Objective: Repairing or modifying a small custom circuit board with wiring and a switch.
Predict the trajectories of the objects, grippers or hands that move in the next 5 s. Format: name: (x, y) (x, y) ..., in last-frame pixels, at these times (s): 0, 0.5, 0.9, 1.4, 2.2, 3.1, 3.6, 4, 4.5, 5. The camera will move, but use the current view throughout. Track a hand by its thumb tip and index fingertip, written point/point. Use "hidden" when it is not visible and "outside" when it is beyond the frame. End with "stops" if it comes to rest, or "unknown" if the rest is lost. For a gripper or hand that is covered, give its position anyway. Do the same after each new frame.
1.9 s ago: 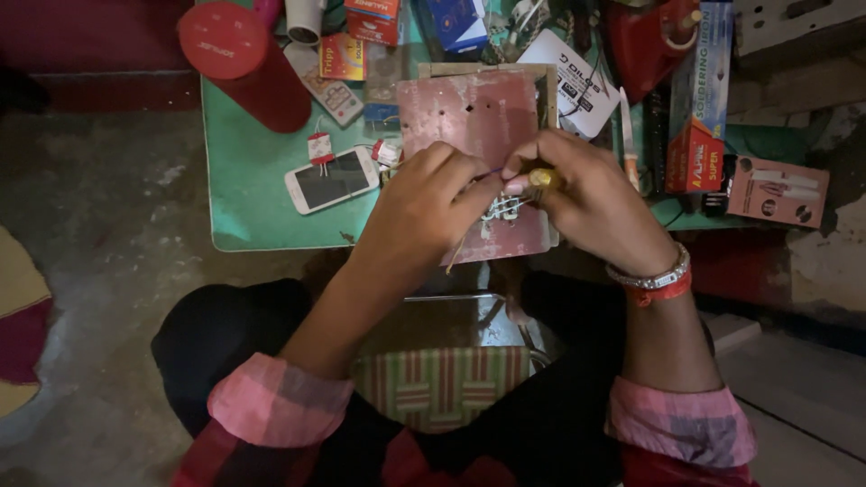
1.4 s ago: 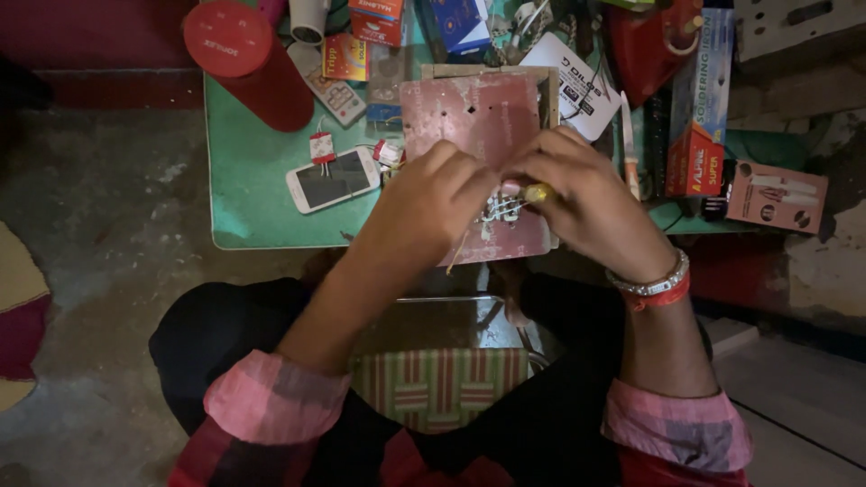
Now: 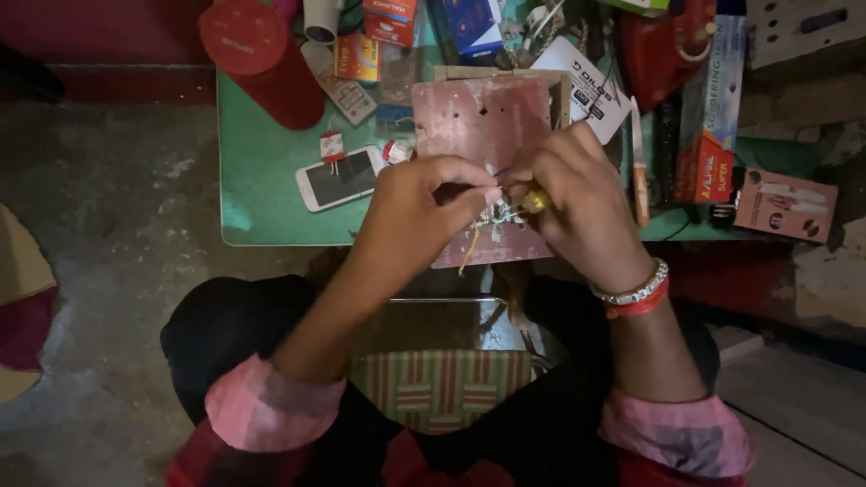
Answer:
yellow-handled screwdriver: (534, 202) (542, 197) (543, 191) (544, 197) (549, 200) (529, 212) (528, 211) (526, 211) (560, 199) (551, 222)
short blue wire: (499, 174) (499, 177) (498, 180) (497, 182) hidden (492, 185) (500, 185) (506, 185) (513, 185) (505, 181)
left hand: (488, 196)/(488, 187) (482, 210)/(497, 185) (485, 201)/(496, 176) (486, 205)/(487, 174) (485, 221)/(496, 193) (475, 186)/(468, 174) (482, 211)/(480, 191) (487, 202)/(482, 185) (489, 201)/(486, 183) (495, 233)/(493, 198)
right hand: (514, 189)/(517, 180) (535, 187)/(520, 180) (539, 185)/(519, 180) (536, 184)/(523, 180) (539, 196)/(521, 189) (518, 197)/(511, 184) (517, 195)/(511, 182) (525, 201)/(510, 183) (524, 198)/(516, 177) (543, 216)/(524, 202)

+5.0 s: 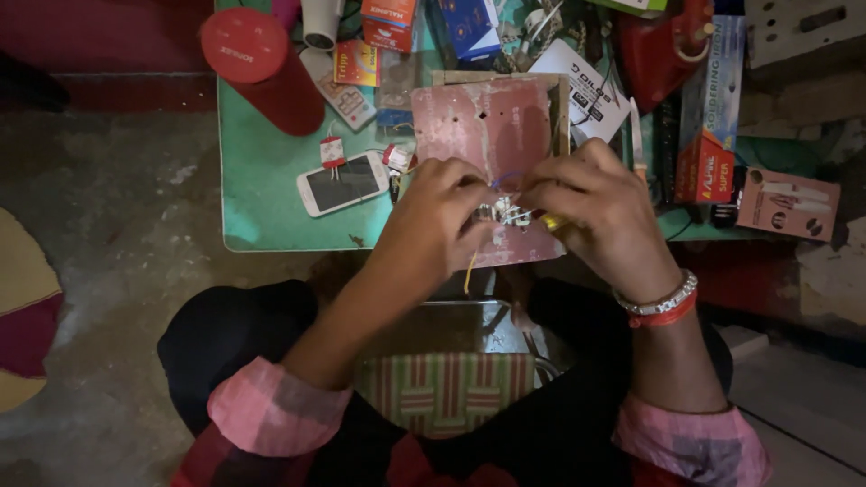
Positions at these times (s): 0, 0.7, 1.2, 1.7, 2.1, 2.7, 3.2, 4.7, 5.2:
yellow-handled screwdriver: (549, 221) (536, 223) (534, 222) (532, 219) (533, 220) (526, 208) (529, 187) (541, 190) (545, 191)
right hand: (542, 215)/(523, 201) (540, 215)/(529, 206) (532, 215)/(527, 208) (542, 216)/(533, 209) (543, 222)/(530, 209) (552, 199)/(517, 197) (531, 195)/(524, 192) (528, 212)/(527, 197) (518, 210)/(517, 185)

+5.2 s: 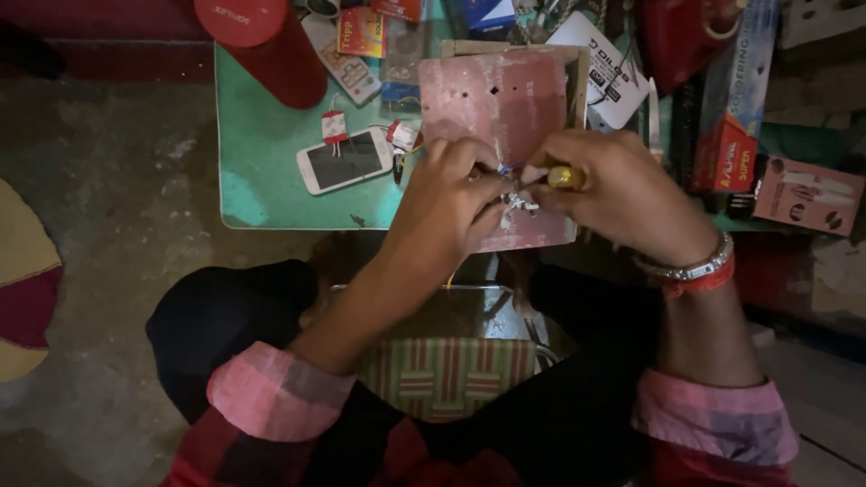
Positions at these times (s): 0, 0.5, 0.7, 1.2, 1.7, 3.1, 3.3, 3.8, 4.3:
yellow-handled screwdriver: (562, 177) (561, 185) (568, 187) (565, 193) (563, 195) (662, 121) (660, 122) (668, 121) (605, 154)
short blue wire: (505, 170) (507, 169) (508, 167) (506, 168) (508, 170) (531, 164) (535, 162) (525, 154) (530, 161)
left hand: (501, 215)/(512, 186) (502, 214)/(511, 183) (502, 217)/(519, 180) (500, 218)/(514, 182) (497, 214)/(510, 183) (528, 210)/(524, 182) (524, 167)/(516, 156) (538, 175)/(543, 165) (538, 180)/(536, 167)
right hand: (531, 196)/(532, 170) (532, 200)/(552, 174) (533, 197)/(568, 175) (527, 197)/(569, 173) (527, 199)/(566, 175) (643, 129)/(627, 111) (643, 130)/(636, 100) (657, 128)/(658, 105) (587, 166)/(619, 127)

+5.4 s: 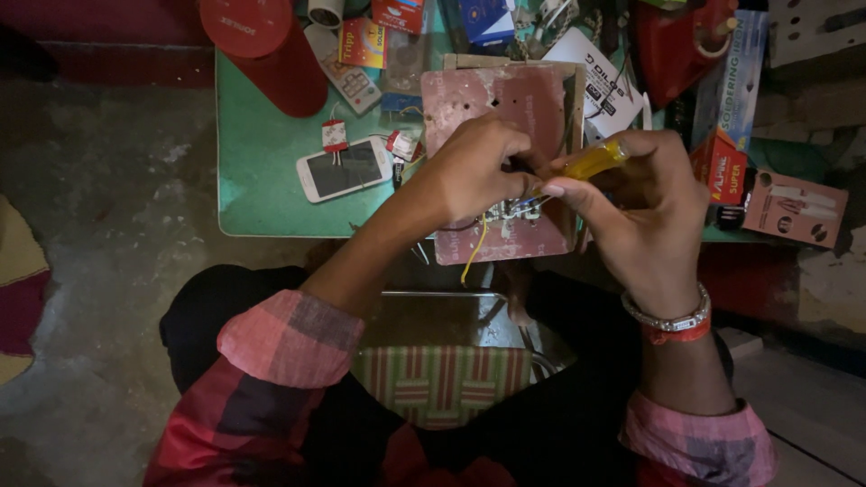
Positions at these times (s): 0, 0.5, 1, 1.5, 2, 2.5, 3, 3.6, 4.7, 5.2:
yellow-handled screwdriver: (586, 164) (585, 163) (586, 164) (586, 165) (565, 182) (542, 195) (547, 193) (563, 188) (558, 178) (565, 179)
left hand: (538, 190)/(541, 174) (540, 190)/(541, 171) (537, 188)/(540, 172) (538, 188)/(539, 172) (536, 188)/(541, 171) (539, 188)/(553, 169) (545, 190)/(554, 168) (539, 189)/(547, 170) (520, 185)/(537, 164) (522, 184)/(533, 170)
right hand: (558, 179)/(603, 155) (558, 180)/(604, 153) (559, 179)/(604, 154) (558, 181)/(605, 156) (523, 200)/(587, 155) (532, 213)/(561, 177) (542, 208)/(580, 167) (541, 202)/(573, 153) (580, 186)/(567, 127) (576, 181)/(572, 137)

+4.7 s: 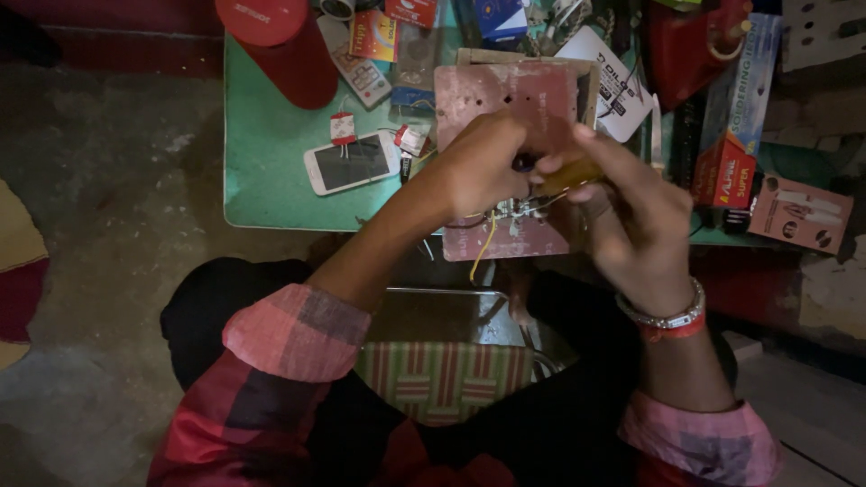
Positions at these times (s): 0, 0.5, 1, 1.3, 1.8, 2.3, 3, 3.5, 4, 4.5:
yellow-handled screwdriver: (568, 176) (574, 177) (566, 183) (554, 184) (559, 193) (576, 180) (553, 181) (562, 184) stops
left hand: (527, 183)/(545, 162) (529, 182)/(541, 168) (540, 183)/(555, 165) (551, 187)/(558, 163) (542, 190)/(553, 169) (539, 191)/(547, 167) (541, 179)/(544, 167) (542, 185)/(554, 161) stops
right hand: (589, 185)/(579, 124) (585, 179)/(584, 134) (587, 186)/(576, 147) (540, 201)/(557, 149) (529, 207)/(572, 158) (550, 199)/(603, 159) (549, 192)/(565, 136) (527, 191)/(585, 154) (562, 194)/(583, 146) (539, 209)/(592, 160)

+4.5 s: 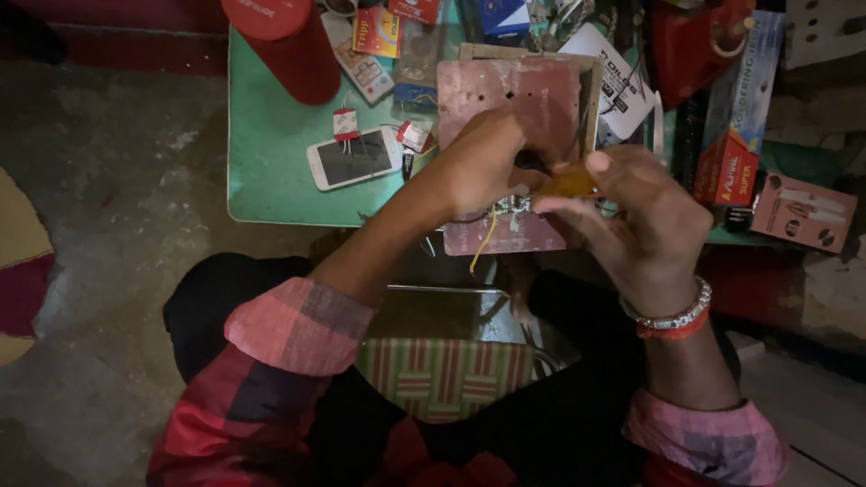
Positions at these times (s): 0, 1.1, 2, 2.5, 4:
yellow-handled screwdriver: (568, 183) (557, 183) (552, 183) (549, 188) (546, 194)
left hand: (542, 188)/(554, 164) (550, 176)/(568, 144) (539, 171)/(558, 158) (555, 181)/(563, 164) (513, 224)/(514, 192)
right hand: (540, 207)/(595, 158) (547, 200)/(557, 147) (559, 192)/(561, 144) (550, 207)/(558, 158) (549, 213)/(557, 168)

